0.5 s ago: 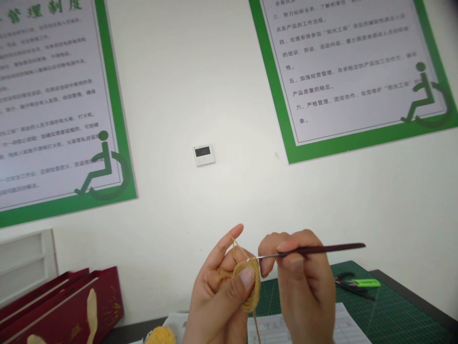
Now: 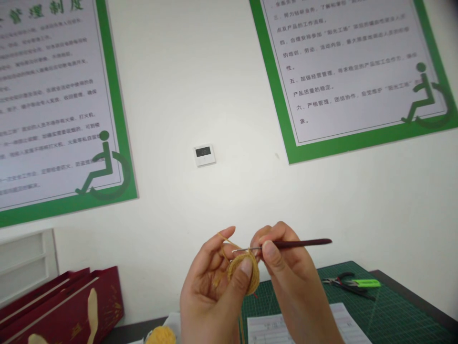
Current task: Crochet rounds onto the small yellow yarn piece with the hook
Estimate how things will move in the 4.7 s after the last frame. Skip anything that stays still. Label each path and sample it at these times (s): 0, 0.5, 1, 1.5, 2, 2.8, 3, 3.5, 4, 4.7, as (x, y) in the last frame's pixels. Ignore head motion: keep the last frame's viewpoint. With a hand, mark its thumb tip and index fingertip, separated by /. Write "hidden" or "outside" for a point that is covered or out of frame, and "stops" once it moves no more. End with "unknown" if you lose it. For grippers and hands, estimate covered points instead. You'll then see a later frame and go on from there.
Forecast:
crochet hook with dark red handle: (282, 246) (297, 235) (317, 244) (330, 253) (343, 286) (288, 235) (272, 245) (303, 264) (276, 241) (302, 234)
small yellow crocheted piece: (245, 273) (247, 276) (249, 273) (249, 272) (250, 279) (247, 279) (246, 276) (243, 286) (249, 279) (249, 278)
left hand: (254, 256)/(232, 231) (254, 257)/(235, 234) (258, 256)/(236, 235) (257, 256)/(235, 234) (260, 261)/(234, 230) (254, 257)/(228, 223) (254, 259)/(229, 225) (254, 271)/(237, 226) (257, 258)/(230, 223) (255, 257)/(232, 227)
right hand: (265, 240)/(264, 251) (286, 237)/(278, 242) (289, 249)/(282, 251) (288, 253)/(281, 254) (280, 269)/(271, 269) (282, 227)/(275, 252) (262, 235)/(265, 260) (282, 263)/(275, 261) (271, 235)/(263, 251) (290, 237)/(280, 242)

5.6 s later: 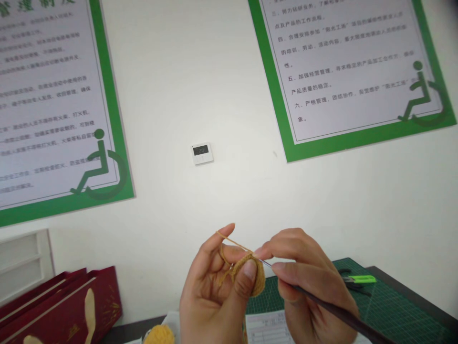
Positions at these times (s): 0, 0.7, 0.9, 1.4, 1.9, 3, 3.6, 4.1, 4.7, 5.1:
crochet hook with dark red handle: (326, 305) (300, 291) (322, 254) (276, 243) (309, 256) (305, 235) (328, 252) (345, 301) (343, 275) (346, 276)
small yellow crocheted piece: (250, 275) (254, 276) (248, 275) (247, 277) (247, 286) (249, 279) stops
left hand: (257, 259)/(229, 227) (262, 258)/(226, 223) (256, 255)/(226, 222) (253, 257)/(229, 225) (257, 274)/(240, 226) (257, 259)/(233, 230) (257, 260)/(234, 232) stops
right hand: (282, 278)/(269, 272) (268, 271)/(264, 268) (291, 251)/(280, 252) (264, 236)/(266, 260) (293, 257)/(284, 260) (293, 238)/(282, 243) (291, 251)/(282, 253) (280, 272)/(267, 271) (290, 262)/(278, 261) (288, 266)/(277, 263)

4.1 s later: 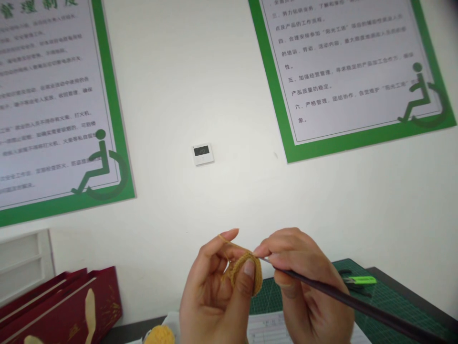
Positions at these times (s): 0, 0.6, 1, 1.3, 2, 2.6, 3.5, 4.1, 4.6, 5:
crochet hook with dark red handle: (340, 297) (339, 272) (342, 273) (340, 271) (332, 301) (321, 275) (285, 236) (313, 296) (281, 241) (291, 238)
small yellow crocheted piece: (248, 274) (248, 278) (248, 277) (248, 277) (248, 274) (249, 281) (251, 284) (249, 294) (250, 282) (249, 280)
left hand: (257, 259)/(235, 235) (255, 259)/(234, 236) (255, 259)/(235, 234) (257, 258)/(236, 235) (258, 261)/(237, 239) (260, 263)/(225, 224) (259, 262)/(225, 220) (262, 278)/(242, 227) (257, 261)/(232, 225) (255, 260)/(231, 227)
right hand: (279, 269)/(266, 268) (289, 261)/(277, 259) (287, 264)/(276, 261) (290, 263)/(279, 259) (281, 276)/(270, 277) (278, 267)/(269, 266) (279, 228)/(277, 256) (278, 282)/(273, 278) (274, 242)/(266, 256) (285, 237)/(274, 243)

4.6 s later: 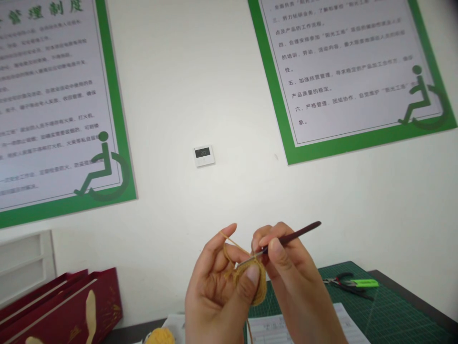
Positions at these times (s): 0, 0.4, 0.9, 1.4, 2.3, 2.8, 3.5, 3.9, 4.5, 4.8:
crochet hook with dark red handle: (281, 242) (291, 238) (315, 243) (325, 301) (303, 298) (278, 245) (316, 269) (315, 276) (309, 274) (311, 249)
small yellow crocheted piece: (251, 281) (250, 279) (249, 278) (252, 275) (252, 278) (249, 279) (251, 289) (251, 293) (248, 295) (245, 296)
left hand: (257, 261)/(233, 226) (255, 259)/(233, 227) (257, 258)/(232, 228) (263, 261)/(232, 230) (258, 257)/(224, 222) (255, 258)/(232, 225) (262, 268)/(238, 224) (263, 276)/(245, 229) (262, 279)/(247, 229) (257, 282)/(245, 228)
right hand: (274, 242)/(266, 256) (284, 238)/(275, 243) (289, 246)/(281, 252) (283, 279)/(269, 279) (274, 276)/(265, 274) (266, 240)/(269, 258) (284, 267)/(274, 266) (277, 274)/(267, 273) (272, 276)/(262, 277) (303, 251)/(288, 258)

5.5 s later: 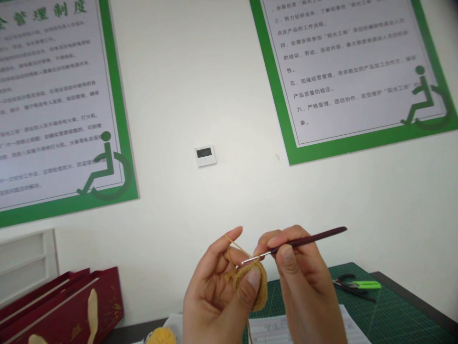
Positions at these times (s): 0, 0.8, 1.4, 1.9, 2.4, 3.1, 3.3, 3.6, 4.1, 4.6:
crochet hook with dark red handle: (293, 244) (333, 252) (320, 311) (298, 300) (315, 242) (304, 302) (332, 266) (290, 242) (301, 239) (353, 289)
small yellow crocheted piece: (252, 285) (257, 283) (259, 282) (258, 288) (258, 286) (257, 293) (253, 293) (254, 289) (255, 286) (255, 281)
left hand: (262, 266)/(238, 231) (269, 264)/(244, 235) (270, 265)/(245, 237) (267, 269)/(238, 230) (265, 263)/(236, 226) (272, 274)/(248, 230) (263, 277)/(246, 229) (265, 272)/(246, 236) (265, 267)/(242, 235) (268, 263)/(244, 235)
right hand: (283, 244)/(272, 250) (299, 255)/(288, 259) (283, 290)/(267, 279) (269, 282)/(272, 288) (300, 239)/(287, 253) (280, 284)/(274, 284) (311, 267)/(299, 266) (287, 234)/(279, 258) (295, 242)/(283, 249) (292, 275)/(277, 274)

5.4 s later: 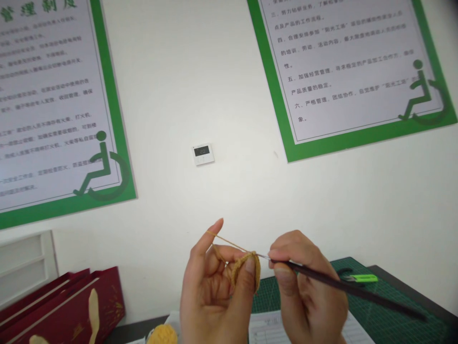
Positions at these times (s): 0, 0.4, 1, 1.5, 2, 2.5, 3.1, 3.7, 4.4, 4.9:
crochet hook with dark red handle: (329, 281) (275, 242) (306, 250) (275, 241) (290, 233) (318, 245) (311, 308) (308, 301) (294, 292) (275, 295)
small yellow crocheted piece: (246, 272) (247, 282) (237, 289) (241, 279) (243, 276) (244, 274) (244, 278) (246, 280) (245, 276) (238, 274)
left hand: (257, 256)/(223, 221) (256, 262)/(228, 224) (248, 272)/(235, 227) (251, 260)/(226, 224) (255, 258)/(231, 231) (253, 256)/(232, 231) (254, 261)/(230, 230) (255, 261)/(230, 232) (256, 259)/(216, 223) (249, 258)/(211, 221)
right hand: (275, 265)/(269, 265) (265, 233)/(267, 255) (294, 250)/(281, 256) (266, 238)/(255, 247) (283, 235)/(273, 242) (287, 247)/(277, 250) (279, 284)/(264, 276) (275, 284)/(261, 276) (262, 273)/(255, 270) (255, 269)/(246, 270)

